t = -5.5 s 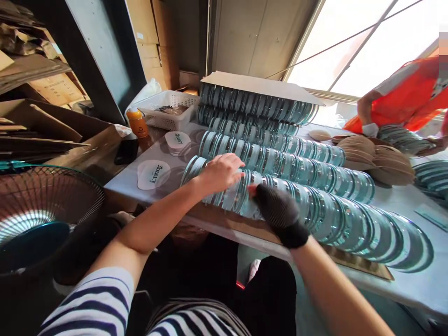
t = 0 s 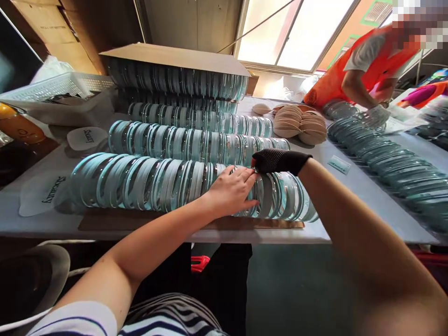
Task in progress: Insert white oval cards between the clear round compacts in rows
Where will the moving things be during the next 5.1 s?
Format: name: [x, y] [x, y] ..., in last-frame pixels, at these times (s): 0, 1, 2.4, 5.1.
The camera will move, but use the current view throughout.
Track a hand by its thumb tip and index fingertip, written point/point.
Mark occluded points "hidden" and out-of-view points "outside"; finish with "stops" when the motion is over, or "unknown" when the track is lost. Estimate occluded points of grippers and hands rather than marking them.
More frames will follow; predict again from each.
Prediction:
left hand: [259, 200]/[258, 175] [282, 205]/[281, 177] [299, 211]/[303, 183] [62, 156]/[39, 136]

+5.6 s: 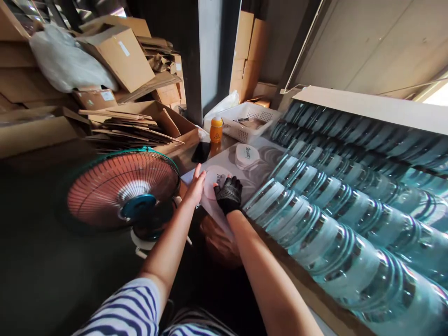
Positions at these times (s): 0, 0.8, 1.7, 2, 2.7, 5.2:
stack of white oval cards: [217, 182] [208, 193] [261, 232] [282, 273] [304, 272] outside
left hand: [204, 169]/[200, 162] [200, 194]/[190, 182] [218, 310]/[213, 324] unknown
right hand: [215, 182]/[229, 174] [219, 194]/[218, 187] [284, 245]/[276, 225] [317, 291]/[307, 263] [340, 298]/[332, 289] unknown

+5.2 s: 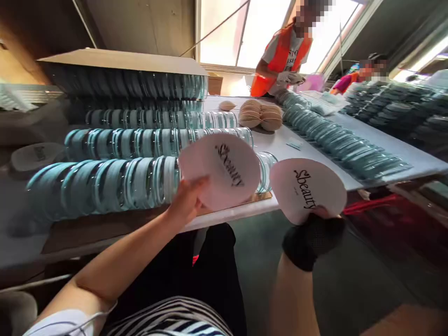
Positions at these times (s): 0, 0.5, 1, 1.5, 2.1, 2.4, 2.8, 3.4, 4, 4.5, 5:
stack of white oval cards: [221, 171] [278, 142] [274, 141] [276, 140] [258, 136] [256, 136] [256, 137] [256, 137] [231, 132] [232, 135] [227, 134]
white oval card: hidden [284, 185] [274, 172] hidden hidden hidden hidden hidden hidden hidden hidden
white oval card: hidden hidden hidden hidden [325, 155] [271, 197] [259, 178] hidden hidden hidden hidden
white oval card: hidden hidden hidden hidden hidden hidden hidden hidden [278, 183] [241, 179] [241, 172]
left hand: [214, 177]/[212, 167] [272, 142]/[272, 139] [270, 141]/[267, 138] [273, 141]/[271, 138] [256, 142]/[253, 138] [252, 136]/[248, 131] [251, 139]/[248, 135] [254, 140]/[249, 137] [232, 140]/[230, 137] [229, 138]/[225, 133] [226, 137]/[222, 130]

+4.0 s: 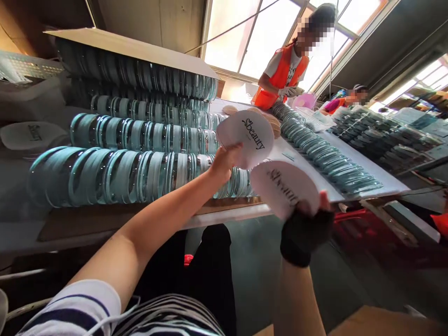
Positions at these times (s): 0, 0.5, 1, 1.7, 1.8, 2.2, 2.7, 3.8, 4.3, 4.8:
stack of white oval cards: [246, 137] [245, 140] [240, 139] [245, 142] [245, 141] [234, 142] [223, 141] [223, 145] [202, 130] [199, 132]
white oval card: [284, 189] [247, 183] [246, 176] hidden hidden hidden hidden hidden hidden hidden
white oval card: hidden hidden hidden hidden hidden [290, 169] [231, 182] hidden hidden hidden
white oval card: hidden hidden hidden hidden hidden hidden hidden hidden [229, 209] [207, 181]
left hand: [246, 145]/[244, 142] [242, 143]/[239, 138] [240, 142]/[235, 134] [244, 144]/[240, 141] [243, 145]/[239, 142] [231, 144]/[230, 143] [219, 142]/[218, 138] [220, 149]/[220, 151] [196, 130]/[196, 127] [191, 132]/[191, 129]
right hand: [299, 200]/[316, 192] [257, 190]/[260, 179] [250, 183]/[249, 187] [264, 170]/[271, 160] [264, 160]/[278, 147] [277, 191]/[288, 190] [232, 192]/[236, 190] [236, 162]/[251, 146] [237, 221]/[244, 212] [212, 186]/[215, 190]

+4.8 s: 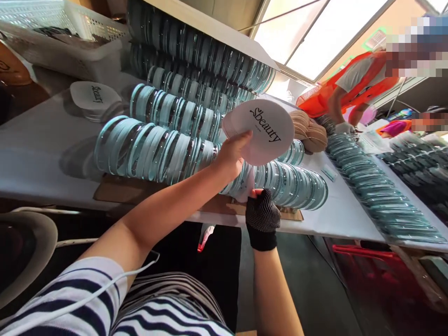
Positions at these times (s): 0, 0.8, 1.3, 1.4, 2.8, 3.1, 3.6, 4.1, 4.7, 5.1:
stack of white oval cards: [258, 132] [267, 138] [251, 130] [235, 113] [221, 116] [220, 115] [217, 123] [202, 107] [197, 108] [189, 104]
white oval card: hidden hidden [328, 171] [286, 204] [225, 174] hidden hidden hidden hidden hidden
white oval card: hidden hidden hidden hidden hidden hidden [230, 127] [216, 202] [207, 169] hidden
left hand: [252, 131]/[247, 125] [263, 139]/[259, 137] [248, 134]/[245, 130] [234, 117]/[230, 110] [214, 117]/[212, 109] [216, 117]/[215, 110] [224, 135]/[223, 136] [197, 105]/[194, 95] [190, 104]/[188, 95] [182, 107]/[181, 96]
right hand: [252, 191]/[251, 195] [294, 170]/[297, 160] [305, 196]/[323, 189] [288, 222]/[308, 218] [231, 189]/[223, 175] [220, 188]/[216, 184] [233, 155]/[246, 133] [221, 214]/[227, 201] [207, 178]/[210, 182] [197, 192]/[194, 184]

